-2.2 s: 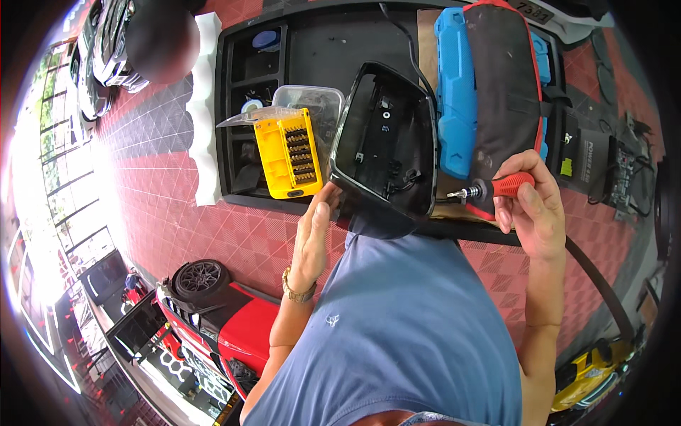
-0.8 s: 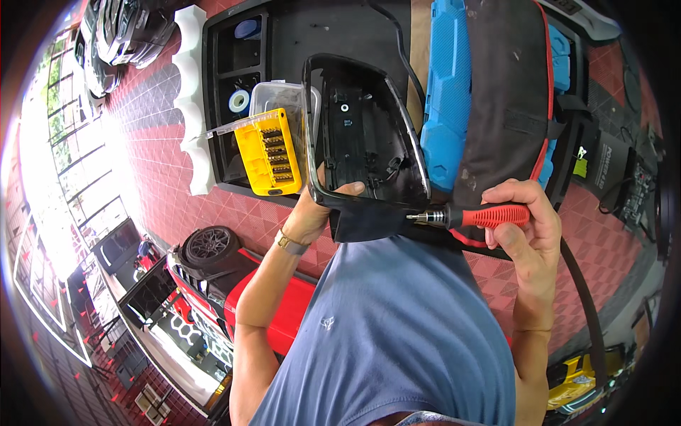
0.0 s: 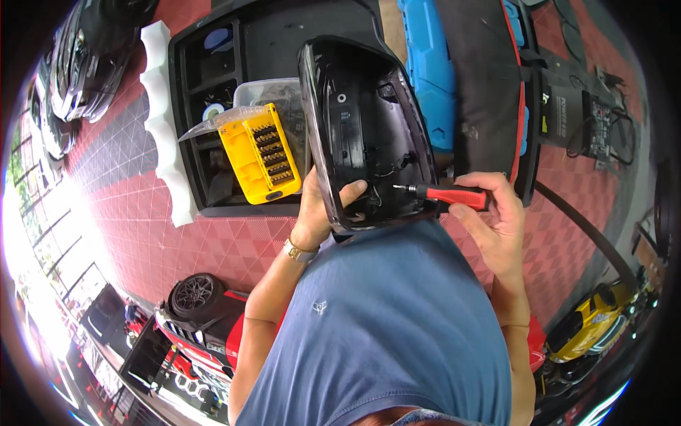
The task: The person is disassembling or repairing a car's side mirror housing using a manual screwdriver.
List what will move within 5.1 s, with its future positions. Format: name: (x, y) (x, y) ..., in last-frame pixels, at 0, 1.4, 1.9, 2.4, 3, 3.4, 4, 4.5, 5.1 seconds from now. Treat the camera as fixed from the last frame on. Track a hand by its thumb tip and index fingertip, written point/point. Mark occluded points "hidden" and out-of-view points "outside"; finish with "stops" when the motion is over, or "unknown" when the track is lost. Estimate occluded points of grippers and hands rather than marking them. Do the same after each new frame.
red and black screwdriver: (447, 196) hidden (422, 195) (422, 192) (414, 187) (413, 186) (410, 184) (406, 187) (406, 191)
small metal screwdriver bit: (398, 186) hidden (381, 183) stops

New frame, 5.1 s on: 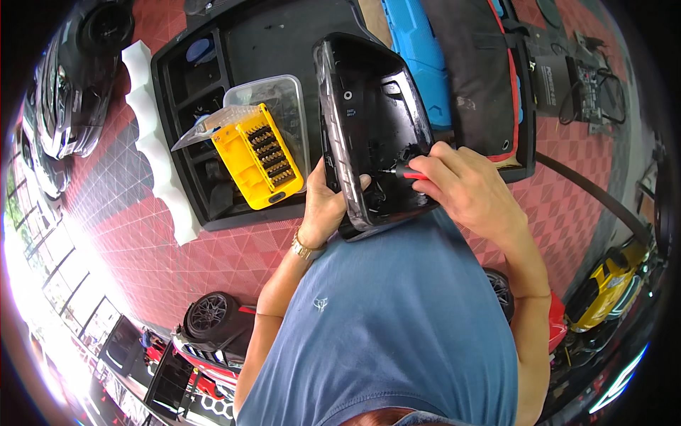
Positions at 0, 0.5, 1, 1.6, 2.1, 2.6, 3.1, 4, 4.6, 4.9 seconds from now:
black side mirror housing: (372, 133) (365, 132) (365, 134) (369, 132) (374, 136) (390, 144) (412, 147) (414, 154) (418, 157) (415, 150)
red and black screwdriver: (412, 173) (411, 170) (410, 171) (411, 171) (411, 173) (433, 180) (436, 178) (432, 180) (429, 182) (425, 177)
small metal screwdriver bit: (385, 170) hidden hidden (386, 172) (390, 174) (394, 175) (405, 174) (403, 176) (397, 180) (396, 175)
left hand: (369, 179)/(358, 155) (368, 176)/(356, 151) (367, 178)/(355, 154) (370, 179)/(358, 153) (370, 179)/(356, 155) (376, 185)/(365, 156) (377, 187)/(363, 158) (375, 189)/(358, 166) (376, 193)/(359, 170) (378, 185)/(357, 149)
right hand: (423, 186)/(419, 163) (422, 186)/(416, 163) (420, 189)/(423, 170) (421, 184)/(420, 165) (423, 183)/(424, 166) (435, 192)/(434, 171) (444, 192)/(442, 175) (440, 191)/(438, 181) (429, 190)/(426, 177) (432, 184)/(435, 178)

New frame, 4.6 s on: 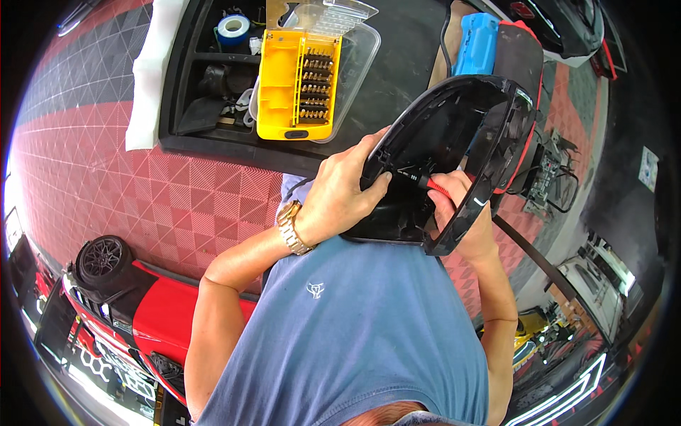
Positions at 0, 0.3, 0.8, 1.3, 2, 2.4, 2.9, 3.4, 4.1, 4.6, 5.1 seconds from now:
black side mirror housing: (447, 160) (442, 154) (417, 125) (427, 117) (433, 134) (438, 135) (437, 127) (445, 124) (419, 105) (409, 100) (401, 97)
red and black screwdriver: (434, 185) (431, 180) (478, 180) (426, 178) (421, 176) (418, 175) (420, 164) (422, 154) (424, 132) (500, 110) (503, 131)
left hand: (392, 176)/(383, 147) (392, 169)/(386, 129) (384, 151)/(381, 124) (377, 155)/(375, 124) (383, 159)/(384, 124) (392, 152)/(392, 118) (394, 144)/(390, 110) (397, 144)/(394, 111) (397, 133)/(386, 102) (398, 128)/(376, 93) (371, 134)/(359, 102)
right hand: (430, 193)/(436, 180) (437, 189)/(439, 184) (471, 183)/(472, 167) (433, 171)/(434, 166) (421, 177)/(424, 177) (432, 168)/(435, 170) (434, 163)/(429, 151) (429, 152)/(430, 144) (428, 137)/(429, 125) (480, 106)/(483, 89) (480, 130)/(476, 118)

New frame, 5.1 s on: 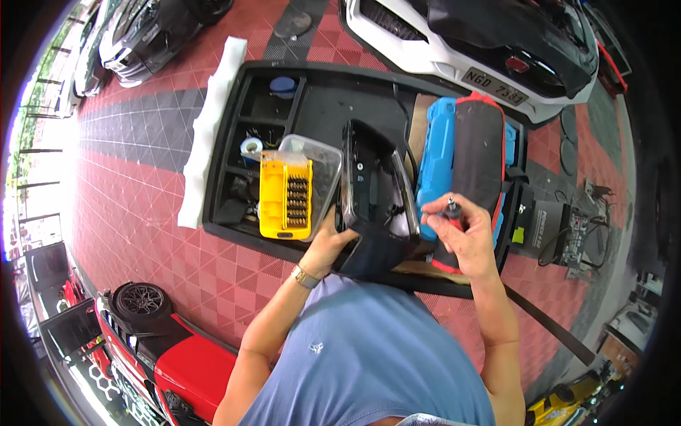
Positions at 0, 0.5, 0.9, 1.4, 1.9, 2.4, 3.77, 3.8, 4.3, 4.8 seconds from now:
red and black screwdriver: (454, 215) (460, 229) (391, 268) (331, 258) (332, 242) (322, 263) (329, 211) (329, 212) (325, 221) (334, 227)
small metal screwdriver bit: hidden hidden (351, 264) (306, 248) (311, 233) (306, 248) (318, 198) (318, 199) (313, 198) (307, 198)
left hand: (359, 233)/(354, 205) (358, 240)/(344, 211) (337, 272)/(336, 243) (304, 254)/(303, 246) (307, 239)/(304, 232) (303, 250)/(299, 241) (294, 242)/(291, 232) (294, 241)/(291, 232) (296, 206)/(295, 196) (288, 195)/(288, 188)
right hand: (430, 220)/(426, 210) (431, 236)/(429, 228) (360, 268)/(358, 259) (311, 254)/(313, 243) (313, 240)/(314, 227) (316, 264)/(309, 245) (321, 215)/(324, 196) (322, 215)/(324, 196) (317, 220)/(320, 207) (314, 224)/(320, 215)

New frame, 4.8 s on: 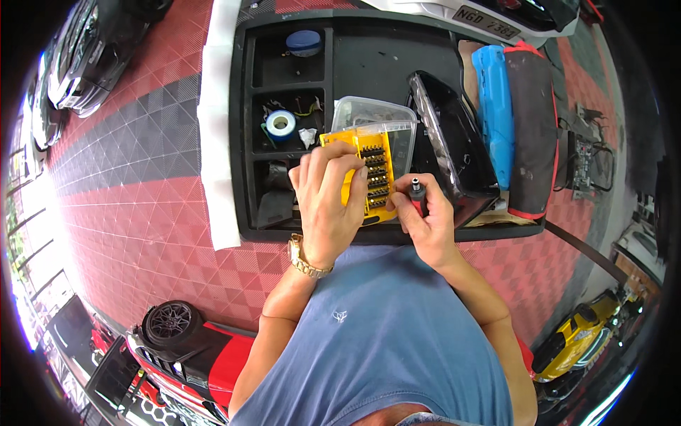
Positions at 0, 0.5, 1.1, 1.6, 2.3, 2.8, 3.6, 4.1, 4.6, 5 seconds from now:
red and black screwdriver: (418, 197) (404, 174) (395, 172) (409, 175) (413, 177) (403, 176) (407, 184) (408, 182) (405, 183) (406, 188)
small metal screwdriver bit: (381, 170) (377, 171) (371, 167) (384, 156) (386, 166) (385, 166) (388, 175) (386, 173) (383, 174) (381, 179)
small metal screwdriver bit: (367, 168) (369, 170) (365, 165) (327, 164) (335, 170) (341, 175) (368, 173) (367, 172) (371, 175) (376, 183)
left hand: (357, 172)/(358, 164) (361, 171)/(361, 163) (360, 169)/(360, 160) (329, 173)/(323, 163) unknown
right hand: (393, 199)/(397, 187) (382, 175)/(385, 166) (373, 175)/(381, 165) (389, 173)/(391, 157) (392, 173)/(397, 163) (395, 180)/(395, 161) (394, 185)/(397, 169) (395, 186)/(397, 168) (391, 184)/(395, 168) (386, 184)/(389, 173)

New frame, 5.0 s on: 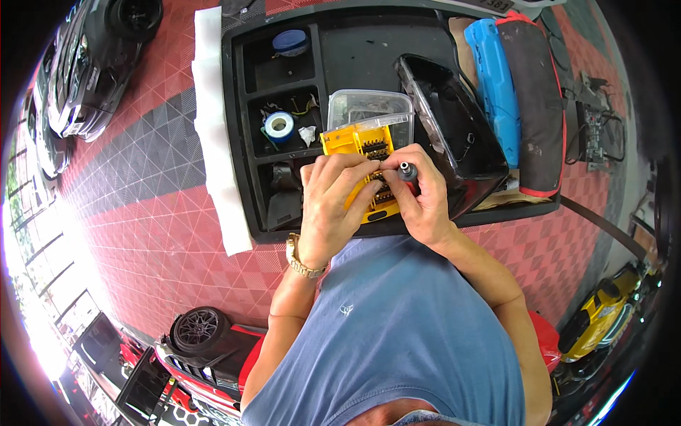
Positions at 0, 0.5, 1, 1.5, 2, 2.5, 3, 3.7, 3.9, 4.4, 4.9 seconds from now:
red and black screwdriver: (409, 176) (405, 168) (402, 169) (409, 162) (402, 158) (398, 156) (415, 175) (422, 172) (423, 170) (412, 171) (410, 172)
small metal screwdriver bit: (382, 169) (382, 159) (380, 158) (374, 157) (370, 154) (366, 154) (388, 158) (394, 158) (393, 158) (386, 160) (385, 161)
small metal screwdriver bit: (378, 174) (366, 167) (364, 164) (369, 157) (365, 154) (362, 151) (333, 163) (347, 178) stops
left hand: (369, 183)/(372, 164) (361, 173)/(358, 164) (360, 169)/(358, 160) (362, 164)/(360, 154) (362, 162)/(361, 151) (361, 158)/(359, 148) (331, 169)/(326, 162) (345, 180)/(339, 174) stops
right hand: (389, 174)/(389, 163) (394, 171)/(391, 153) (391, 165)/(391, 154) (379, 163)/(377, 152) (373, 159)/(374, 152) (369, 159)/(370, 153) (397, 170)/(397, 156) (398, 165)/(401, 154) (399, 164)/(402, 154) (394, 167)/(395, 157) (393, 170)/(393, 158)

